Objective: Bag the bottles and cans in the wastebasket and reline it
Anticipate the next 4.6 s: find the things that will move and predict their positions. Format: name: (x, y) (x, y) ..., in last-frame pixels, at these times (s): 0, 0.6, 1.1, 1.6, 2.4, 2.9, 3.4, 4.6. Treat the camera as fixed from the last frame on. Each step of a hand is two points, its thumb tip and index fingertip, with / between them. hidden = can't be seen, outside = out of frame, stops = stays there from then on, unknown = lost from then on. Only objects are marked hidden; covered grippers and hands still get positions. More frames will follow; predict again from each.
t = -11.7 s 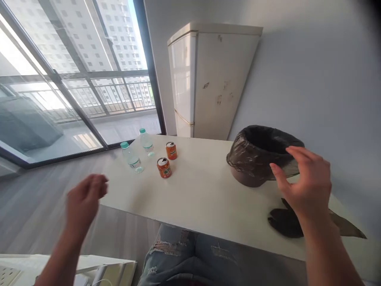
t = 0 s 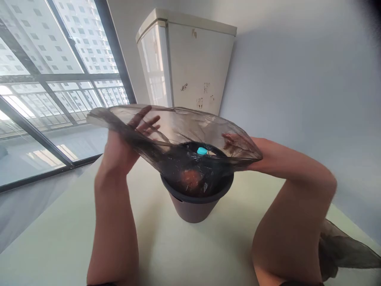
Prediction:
black trash bag: (188, 153) (197, 163) (198, 162) (200, 167) (201, 169) (202, 167) (205, 167) (191, 167)
left hand: (123, 111)/(148, 116) (127, 116)/(129, 128) (193, 131)/(199, 129) (206, 149)/(210, 147) (200, 142)/(206, 139) (195, 143)/(208, 140) (201, 148)/(207, 153) (178, 139)/(182, 137)
right hand: (228, 164)/(217, 145) (293, 99)/(256, 102) (211, 133)/(217, 137) (193, 146)/(203, 136) (203, 125)/(205, 132) (209, 135)/(218, 124) (207, 145)/(222, 130) (205, 147)/(210, 155)

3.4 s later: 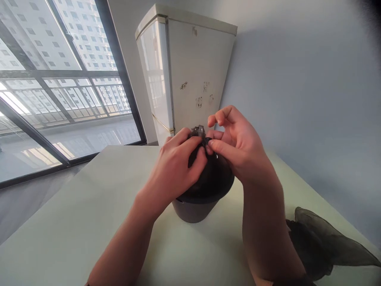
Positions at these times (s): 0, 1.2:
black trash bag: (204, 167) (189, 167)
left hand: (201, 148)/(207, 153) (177, 138)/(181, 137)
right hand: (207, 145)/(222, 129) (204, 147)/(209, 155)

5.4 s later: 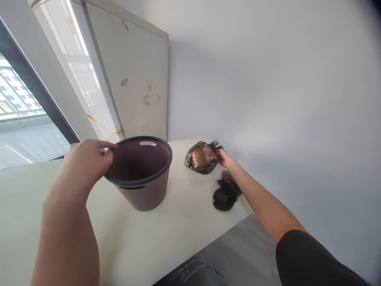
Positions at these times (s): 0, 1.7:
mauve plastic wastebasket: (142, 175) (147, 181)

